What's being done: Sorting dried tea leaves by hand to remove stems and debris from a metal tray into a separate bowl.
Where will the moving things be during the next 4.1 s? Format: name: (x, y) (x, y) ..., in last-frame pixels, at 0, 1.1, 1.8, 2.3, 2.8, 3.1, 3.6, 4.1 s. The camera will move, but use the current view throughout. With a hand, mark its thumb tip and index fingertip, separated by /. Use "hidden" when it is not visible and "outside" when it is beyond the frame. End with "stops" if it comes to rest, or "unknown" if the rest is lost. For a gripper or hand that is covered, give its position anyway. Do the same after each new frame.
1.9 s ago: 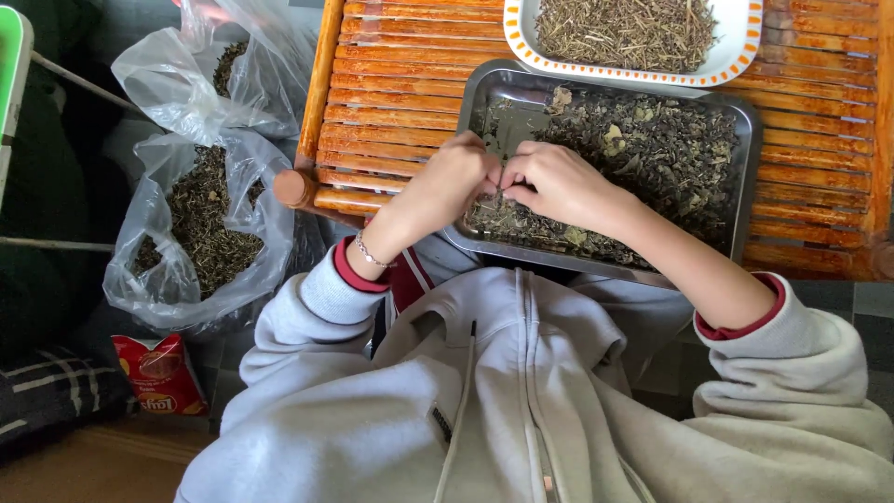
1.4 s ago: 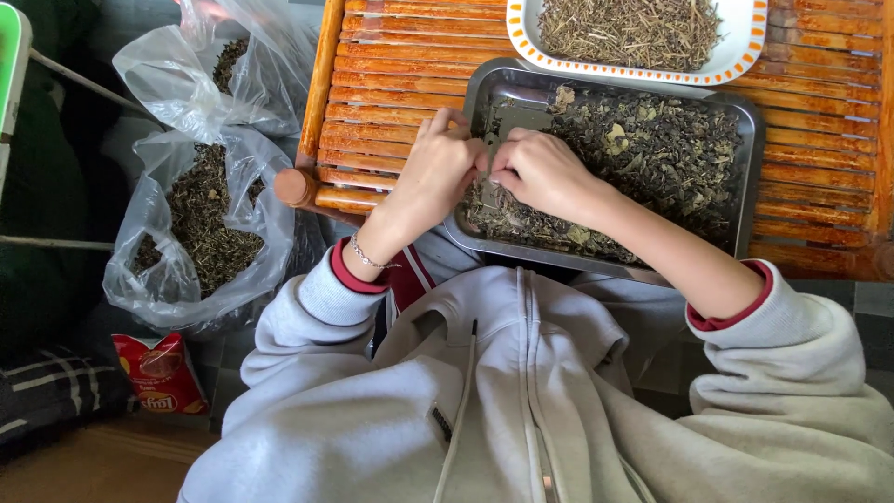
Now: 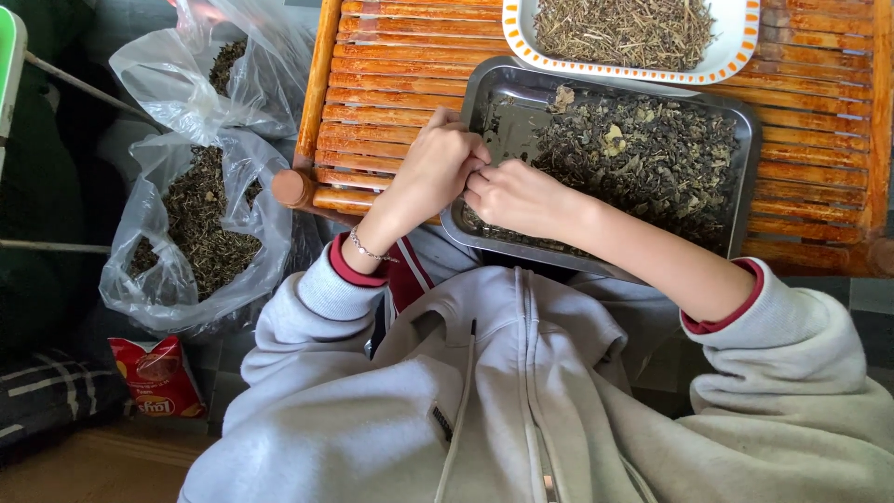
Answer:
left hand: (479, 167)/(484, 166) (493, 166)/(490, 161) (519, 141)/(518, 128) (556, 16)/(554, 24) unknown
right hand: (480, 192)/(479, 193) (496, 197)/(498, 195) (521, 145)/(512, 155) (563, 135)/(561, 141) (546, 158)/(551, 162) (559, 160)/(560, 156) (606, 67)/(597, 69) (601, 64)/(597, 54)

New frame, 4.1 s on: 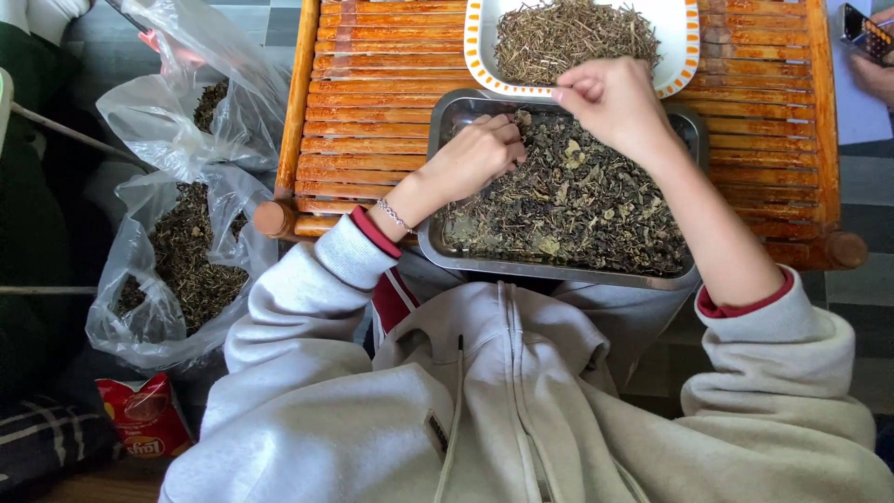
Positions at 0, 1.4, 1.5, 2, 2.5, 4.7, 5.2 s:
left hand: (508, 163)/(517, 164) (536, 173)/(538, 173) (535, 172)/(537, 173) (519, 154)/(522, 159) (527, 158)/(523, 158) unknown
right hand: (556, 94)/(552, 85) (547, 182)/(546, 187) (548, 176)/(547, 188) (534, 158)/(543, 166) (545, 158)/(555, 165) (457, 154)/(378, 96) unknown

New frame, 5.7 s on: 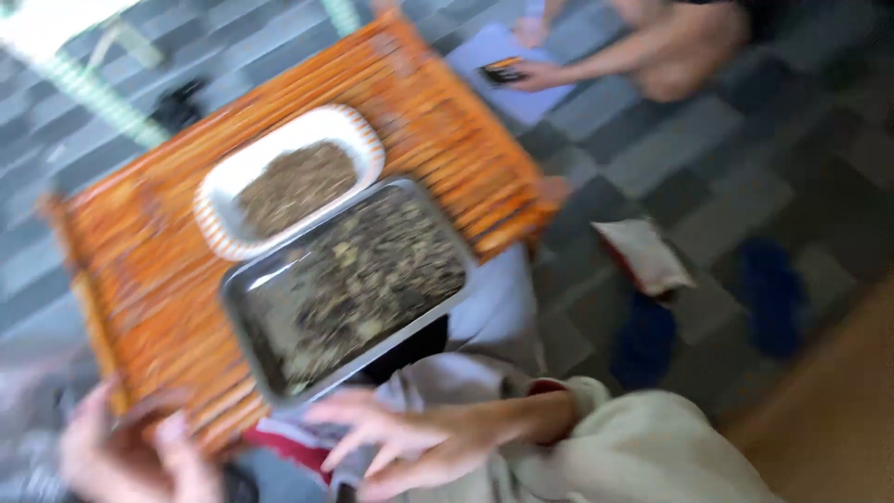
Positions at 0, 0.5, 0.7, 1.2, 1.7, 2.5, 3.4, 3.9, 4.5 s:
handful of dried tea leaves: hidden hidden hidden hidden hidden (350, 308) (327, 322) (335, 324) (338, 323)
left hand: (192, 427)/(129, 393) (309, 394)/(281, 363) (318, 386)/(307, 381) (306, 391)/(298, 401) (422, 374)/(362, 297) (378, 318)/(316, 287) (298, 311)/(311, 281) (306, 306)/(319, 278) (315, 307)/(325, 280)
right hand: (356, 483)/(314, 432) (451, 301)/(432, 270) (426, 279)/(420, 251) (397, 288)/(385, 268) (380, 325)/(360, 282) (375, 299)/(349, 286) (339, 330)/(314, 318) (331, 316)/(315, 311) (335, 315)/(320, 315)

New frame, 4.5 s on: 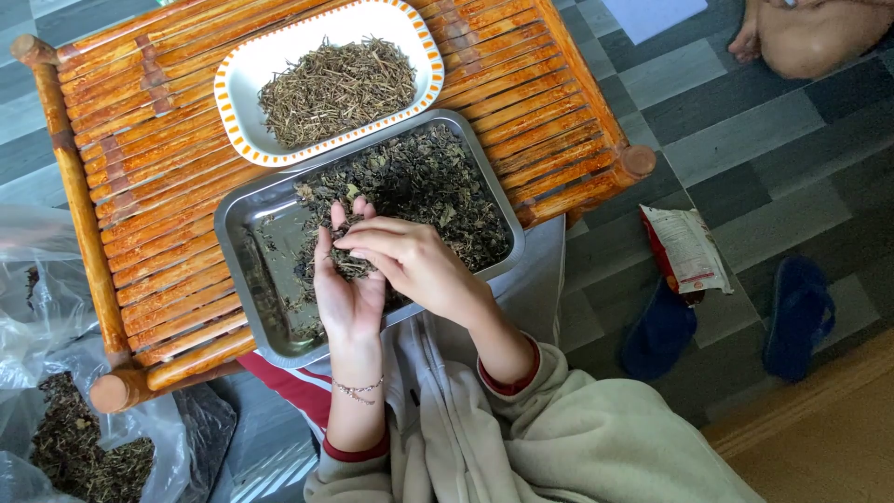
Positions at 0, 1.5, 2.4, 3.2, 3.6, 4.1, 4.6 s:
left hand: (326, 233)/(342, 205) (331, 233)/(349, 198) (333, 233)/(355, 192) (327, 235)/(350, 194) (330, 237)/(350, 210) (331, 233)/(345, 228) (333, 234)/(342, 231)
right hand: (355, 250)/(337, 248) (358, 230)/(362, 225) (368, 90)/(367, 83) (362, 198)/(352, 180) (363, 223)/(364, 221) (366, 219)/(372, 219) (347, 214)/(341, 212)

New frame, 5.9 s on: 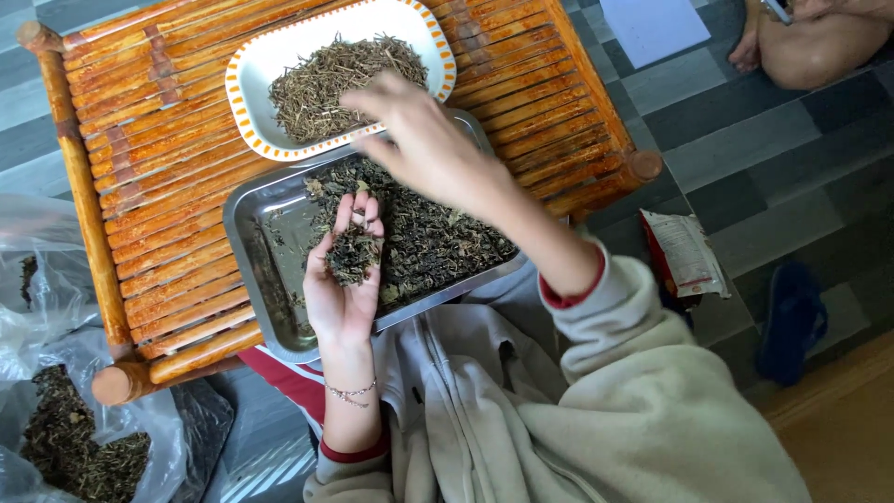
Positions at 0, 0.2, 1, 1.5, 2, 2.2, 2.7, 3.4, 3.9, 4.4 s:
right hand: (360, 141)/(343, 107) (378, 256)/(366, 207) (361, 264)/(344, 251) (364, 255)/(349, 241) (379, 237)/(361, 220) (392, 219)/(374, 200) (396, 210)/(386, 193) (356, 261)/(350, 255) (350, 271)/(343, 266) (380, 191)/(376, 180)

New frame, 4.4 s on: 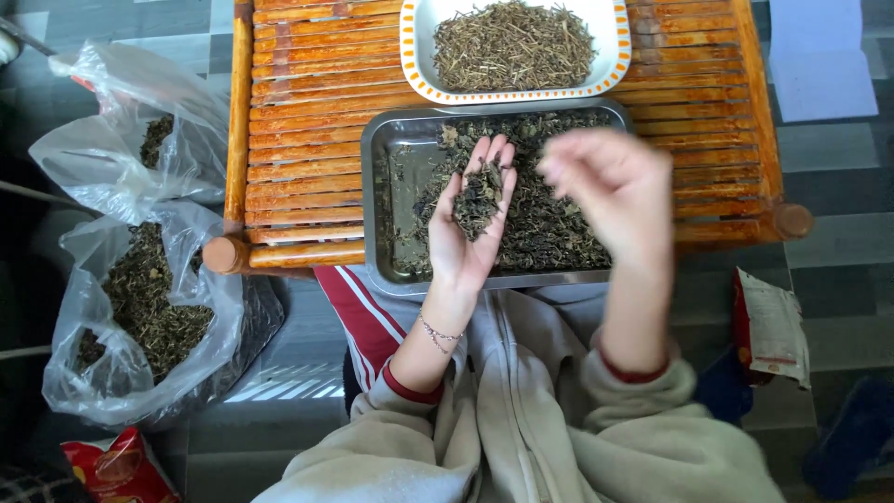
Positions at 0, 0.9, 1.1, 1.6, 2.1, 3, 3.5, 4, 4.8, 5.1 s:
left hand: (458, 175)/(485, 141) (462, 180)/(490, 145) (463, 182)/(487, 147) (461, 182)/(485, 149) (468, 173)/(490, 149) (461, 184)/(483, 151) (449, 185)/(472, 148) (438, 171)/(468, 149) (452, 183)/(470, 147) (468, 187)/(490, 150)
right hand: (550, 155)/(549, 143) (485, 232)/(481, 224) (484, 234)/(481, 230) (501, 212)/(494, 224) (482, 216)/(487, 208) (474, 217)/(483, 224) (452, 251)/(468, 253) (474, 236)/(481, 245) (520, 129)/(520, 126) (485, 251)/(486, 217)

